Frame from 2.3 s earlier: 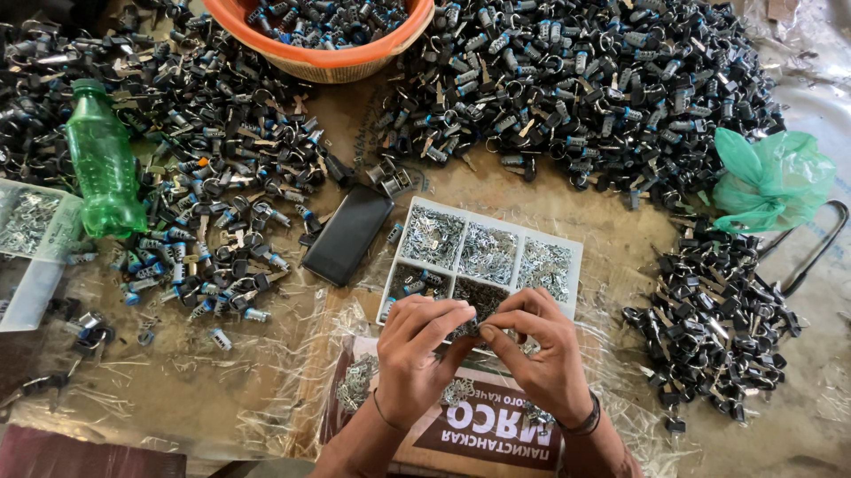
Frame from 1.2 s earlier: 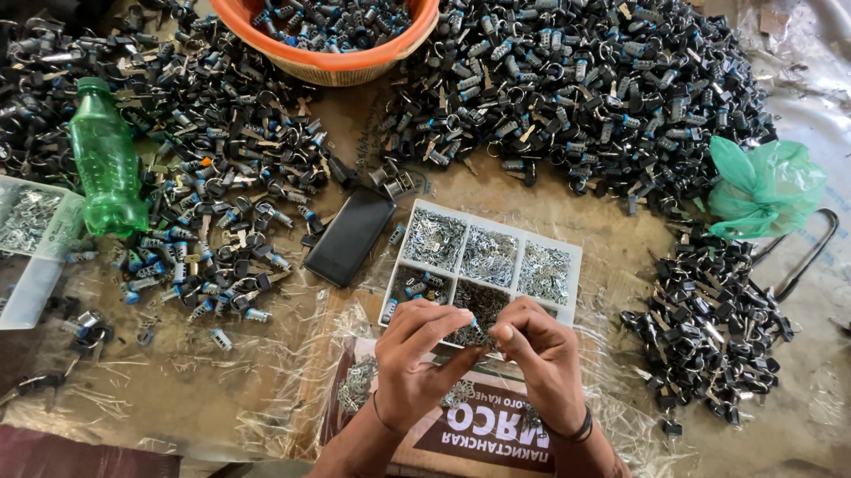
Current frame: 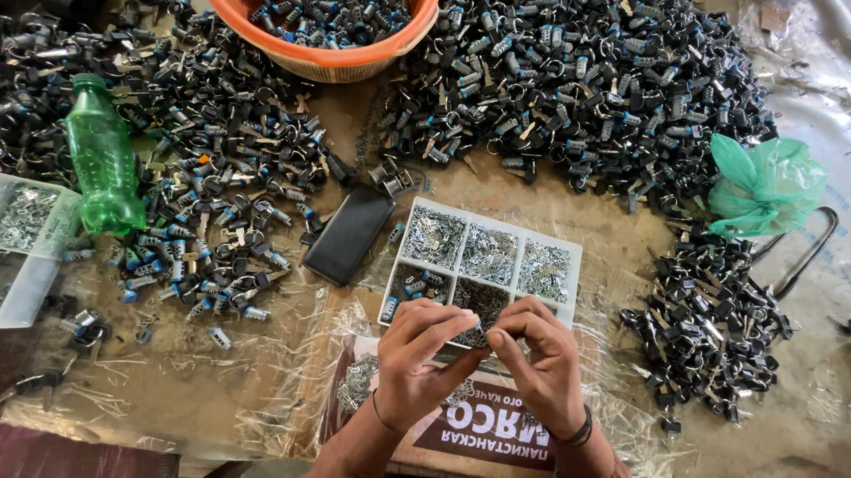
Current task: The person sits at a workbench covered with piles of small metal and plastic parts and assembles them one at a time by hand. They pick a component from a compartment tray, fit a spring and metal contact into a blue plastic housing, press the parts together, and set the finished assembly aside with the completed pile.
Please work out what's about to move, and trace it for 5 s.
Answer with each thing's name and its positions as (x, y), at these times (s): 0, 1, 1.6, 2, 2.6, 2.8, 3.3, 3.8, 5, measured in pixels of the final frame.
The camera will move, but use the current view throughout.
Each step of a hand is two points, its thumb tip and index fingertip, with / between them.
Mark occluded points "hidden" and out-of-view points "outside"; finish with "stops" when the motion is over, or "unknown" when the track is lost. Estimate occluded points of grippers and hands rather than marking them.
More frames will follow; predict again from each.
metal lock cylinder with blue end: (483, 332) (475, 335) (403, 305) (446, 320) (435, 305) (462, 313) (475, 323) (475, 328) (474, 330)
left hand: (482, 348)/(470, 319) (476, 356)/(461, 316) (408, 320)/(390, 282) (455, 341)/(437, 300) (443, 326)/(427, 286) (464, 335)/(452, 299) (472, 340)/(463, 305) (477, 344)/(467, 311) (478, 345)/(475, 312)
right hand: (492, 334)/(495, 339) (494, 338)/(490, 345) (552, 325)/(545, 333) (513, 331)/(510, 334) (474, 312)/(479, 294) (484, 303)/(485, 292) (496, 318)/(489, 317) (488, 334)/(486, 332) (487, 331)/(489, 325)

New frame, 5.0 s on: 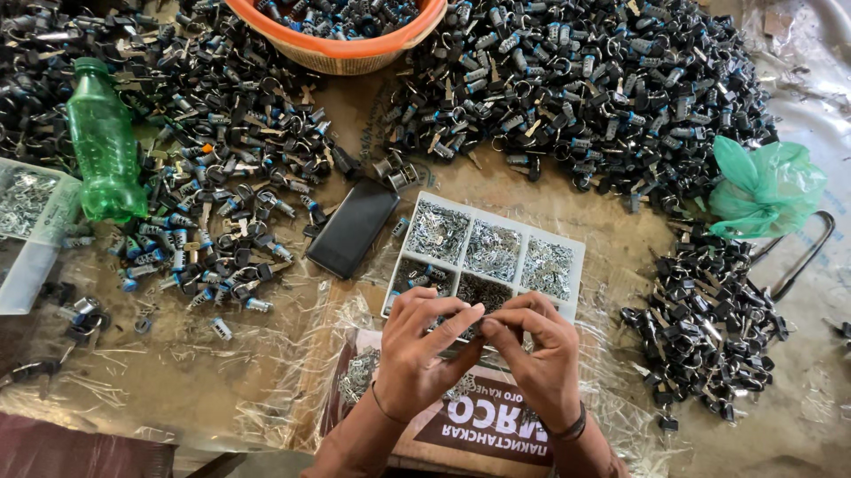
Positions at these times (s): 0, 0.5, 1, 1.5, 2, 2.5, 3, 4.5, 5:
right hand: (488, 327)/(491, 321) (487, 303)/(490, 292) (488, 330)/(490, 314) (492, 325)/(494, 320) (492, 325)/(490, 320) (482, 333)/(488, 324) (480, 309)/(485, 298) (490, 308)/(494, 295) (499, 332)/(502, 321)

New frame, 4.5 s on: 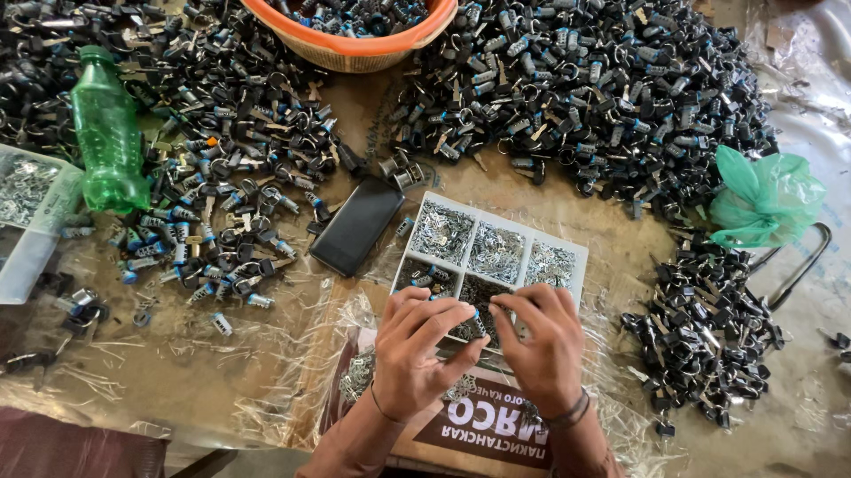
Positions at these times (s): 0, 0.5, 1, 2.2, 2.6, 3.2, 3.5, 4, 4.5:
metal lock cylinder with blue end: (479, 323) (482, 324) (483, 325) (484, 328) (484, 330) (483, 329) (483, 329) (483, 328) (442, 326)
left hand: (481, 337)/(467, 309) (482, 340)/(471, 311) (482, 340)/(473, 310) (484, 345)/(478, 310) (483, 345)/(481, 312) (482, 344)/(487, 316) (482, 346)/(490, 316) (487, 339)/(473, 314) (450, 340)/(431, 307)
right hand: (491, 310)/(497, 297) (500, 334)/(503, 323) (499, 330)/(496, 326) (499, 338)/(499, 324) (498, 339)/(498, 325) (494, 340)/(493, 327) (492, 345)/(496, 337) (517, 323)/(517, 316) (545, 360)/(548, 341)

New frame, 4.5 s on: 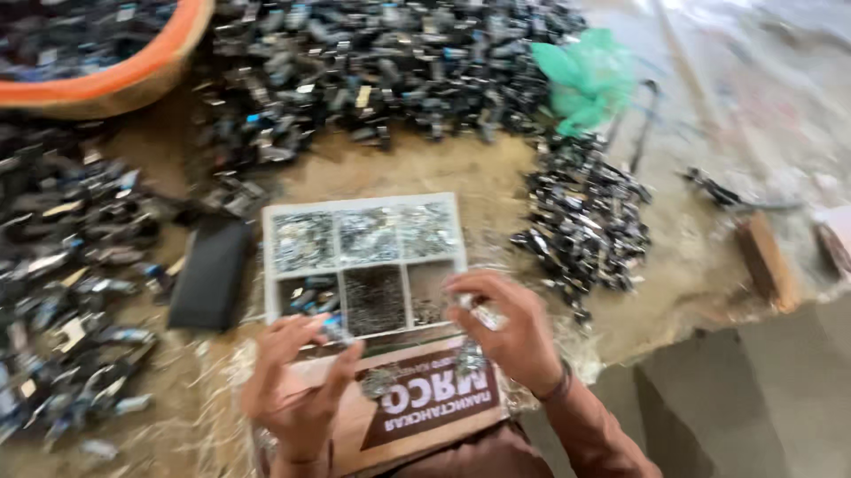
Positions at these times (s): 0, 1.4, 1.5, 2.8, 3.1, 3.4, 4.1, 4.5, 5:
metal lock cylinder with blue end: (340, 332) (401, 456) (403, 457) outside outside outside outside outside (442, 474)
left hand: (356, 341)/(319, 320) (414, 463)/(384, 449) (417, 463)/(387, 448) outside outside outside outside outside/(340, 477) outside/(429, 459)
right hand: (461, 310)/(459, 291) (527, 316)/(532, 307) (519, 314)/(522, 306) outside/(312, 416) (363, 476)/(356, 415) outside/(310, 428) (392, 465)/(393, 421) (412, 465)/(390, 451) (454, 475)/(461, 463)

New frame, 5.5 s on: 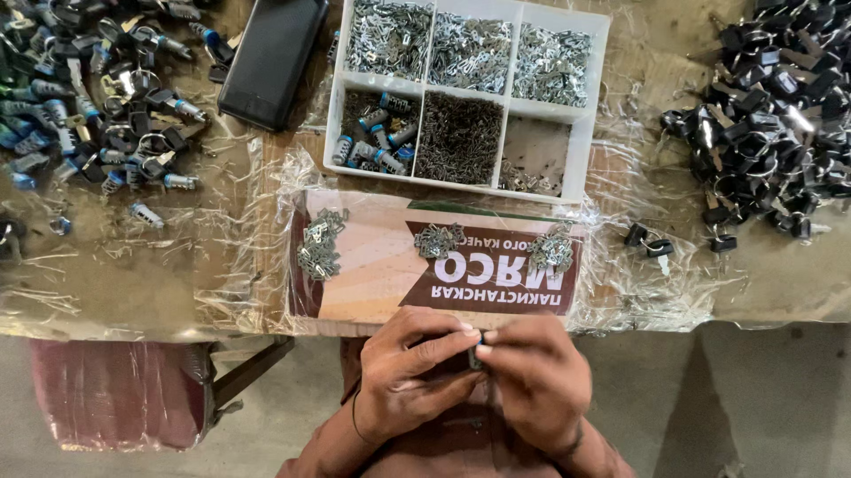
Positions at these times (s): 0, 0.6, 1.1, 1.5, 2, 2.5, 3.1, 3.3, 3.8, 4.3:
metal lock cylinder with blue end: (477, 353) (442, 341) (459, 356) (478, 364) (486, 357) (493, 365) (488, 357) (498, 362) (491, 364) (470, 361)
tiny flat metal wafer: hidden hidden hidden hidden hidden hidden hidden (548, 353) (504, 360) hidden
left hand: (479, 370)/(473, 332) (447, 358)/(431, 320) (465, 376)/(454, 333) (477, 382)/(469, 341) (479, 369)/(484, 340) (495, 382)/(488, 349) (492, 380)/(485, 337) (501, 385)/(494, 344) (494, 383)/(487, 342) (471, 382)/(460, 340)
right hand: (490, 357)/(487, 346) (458, 307)/(470, 262) (492, 358)/(502, 352) (498, 365)/(512, 360) (507, 350)/(533, 353) (508, 352)/(512, 327) (526, 350)/(546, 328) (528, 354)/(544, 338) (501, 359)/(512, 355) (472, 343)/(470, 328)

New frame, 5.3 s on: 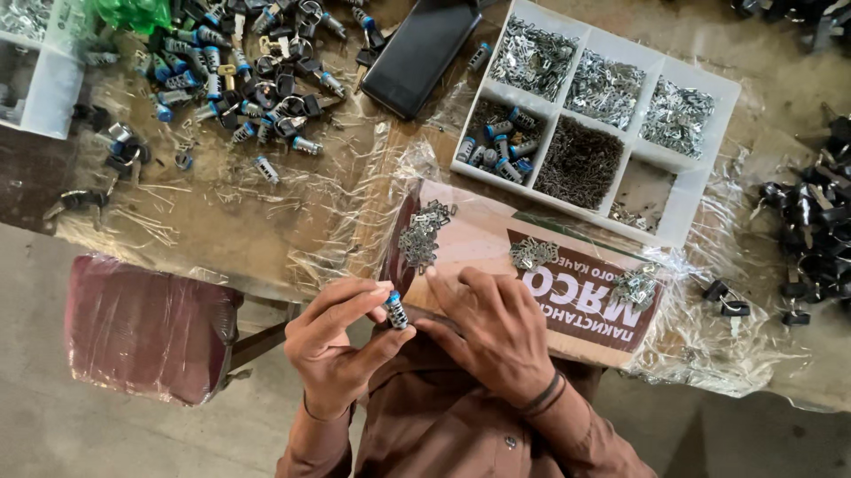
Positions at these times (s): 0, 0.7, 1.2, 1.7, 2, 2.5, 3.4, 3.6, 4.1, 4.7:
metal lock cylinder with blue end: (396, 311) (505, 361) (522, 362) (539, 371) (539, 367) (505, 348) (510, 351) (535, 366) (551, 379) (542, 357)
tiny flat metal wafer: hidden (498, 382) (534, 379) hidden hidden hidden hidden hidden hidden hidden
left hand: (409, 329)/(384, 291) (507, 386)/(504, 335) (527, 385)/(520, 336) (538, 391)/(537, 346) (537, 387)/(539, 344) (509, 368)/(503, 326) (514, 377)/(510, 330) (534, 392)/(534, 341) (548, 400)/(553, 353) (538, 370)/(543, 338)
right hand: (427, 327)/(442, 279) (501, 394)/(505, 384) (542, 384)/(544, 376) (541, 378)/(547, 372) (538, 376)/(547, 366) (538, 310)/(553, 286) (538, 375)/(544, 348) (553, 377)/(561, 368) (560, 384)/(573, 382) (564, 366)/(562, 363)

